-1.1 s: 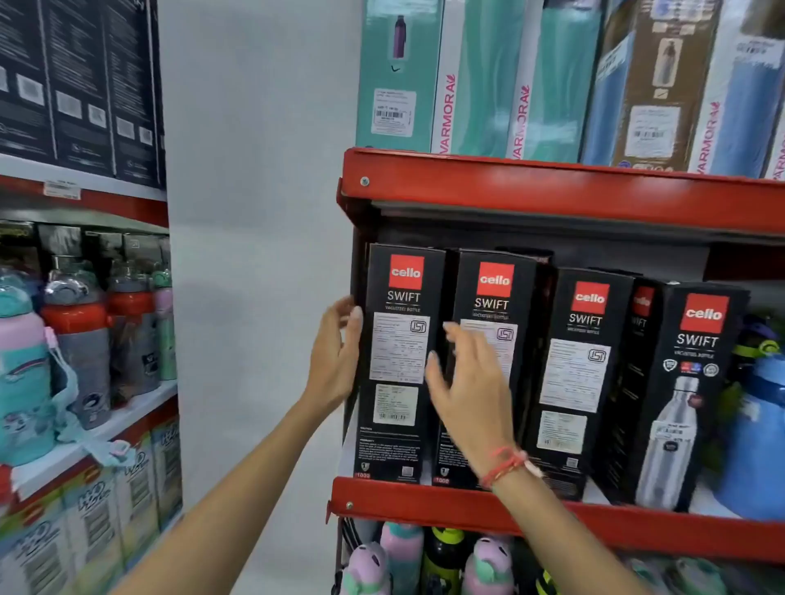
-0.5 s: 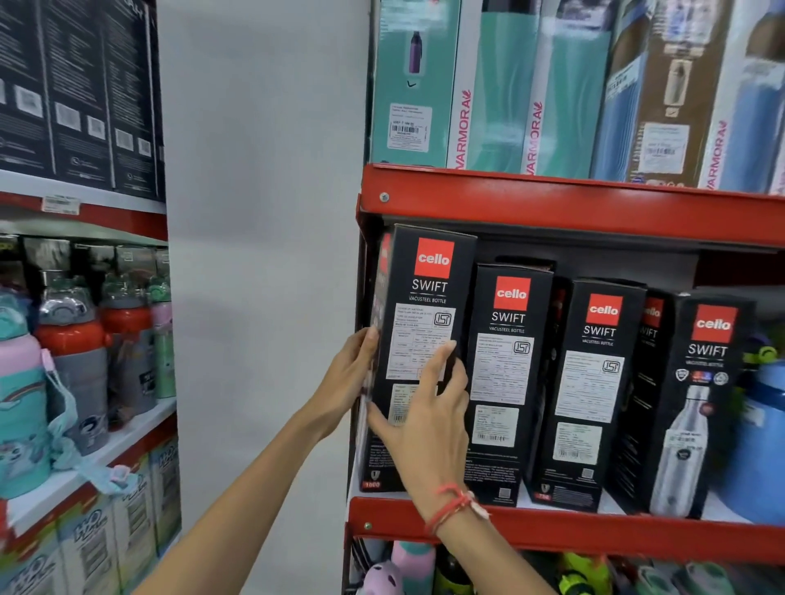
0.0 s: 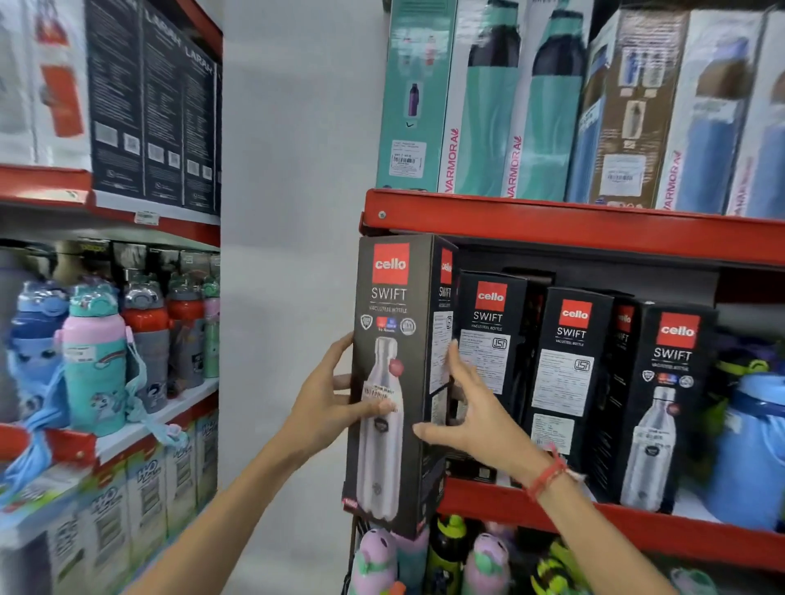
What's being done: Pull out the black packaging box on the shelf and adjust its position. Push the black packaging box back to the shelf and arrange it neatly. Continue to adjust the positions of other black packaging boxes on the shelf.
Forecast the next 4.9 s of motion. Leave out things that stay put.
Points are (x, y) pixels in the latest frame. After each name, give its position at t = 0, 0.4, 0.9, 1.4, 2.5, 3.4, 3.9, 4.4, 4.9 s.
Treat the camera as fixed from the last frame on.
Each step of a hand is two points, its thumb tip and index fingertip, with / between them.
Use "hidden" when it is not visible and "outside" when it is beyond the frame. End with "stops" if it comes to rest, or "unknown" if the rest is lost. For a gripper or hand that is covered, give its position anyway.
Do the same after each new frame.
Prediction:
black Cello Swift bottle box: (399, 380) (396, 359) (405, 365) stops
black Cello Swift bottle box: (487, 372) (487, 372) (487, 372) (485, 372) (505, 373) (485, 375) (493, 376) stops
black Cello Swift bottle box: (564, 386) (564, 386) (564, 386) (564, 386) (564, 386) (564, 386) (562, 388) (614, 379) (623, 410)
left hand: (389, 407)/(365, 335) (400, 383)/(365, 321) (402, 383)/(371, 334) (398, 377)/(370, 339) (514, 412)/(473, 340) (495, 403)/(450, 351) (509, 409)/(458, 364) (551, 396)/(510, 354) (636, 453)/(604, 381)
right hand: (408, 428)/(449, 338) (407, 384)/(436, 315) (416, 386)/(439, 332) (443, 384)/(521, 343) (523, 394)/(542, 320) (519, 370)/(551, 339) (533, 387)/(610, 358) (587, 378)/(676, 336) (657, 418)/(680, 342)

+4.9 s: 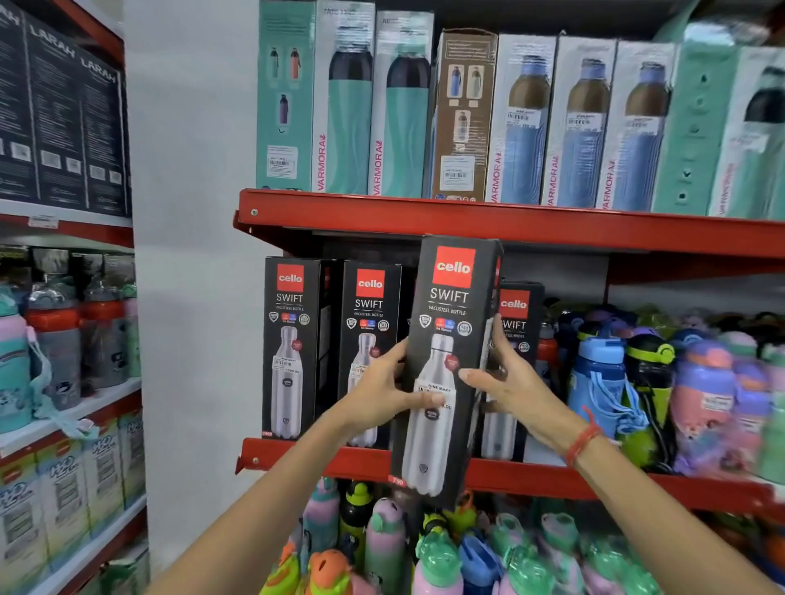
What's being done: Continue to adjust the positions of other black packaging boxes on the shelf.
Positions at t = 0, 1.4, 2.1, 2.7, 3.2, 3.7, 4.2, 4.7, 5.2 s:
black Cello Swift bottle box: (368, 353) (368, 353) (368, 353) (368, 353) (348, 349) (362, 352) stops
black Cello Swift bottle box: (444, 369) (426, 357) (417, 357) (417, 357) (417, 357) (417, 357) (430, 358) (437, 360) (435, 363)
left hand: (440, 402)/(432, 347) (403, 355)/(401, 327) (233, 370)/(258, 356) (245, 381)/(252, 368) (299, 377)/(312, 361) (309, 387)/(330, 372) (417, 394)/(405, 373) (407, 393)/(407, 374) (486, 398)/(473, 387)
right hand: (458, 372)/(489, 311) (429, 319)/(452, 283) (280, 372)/(314, 349) (308, 382)/(323, 364) (337, 391)/(370, 368) (365, 403)/(386, 379) (435, 390)/(460, 372) (443, 400)/(464, 376) (522, 386)/(540, 369)

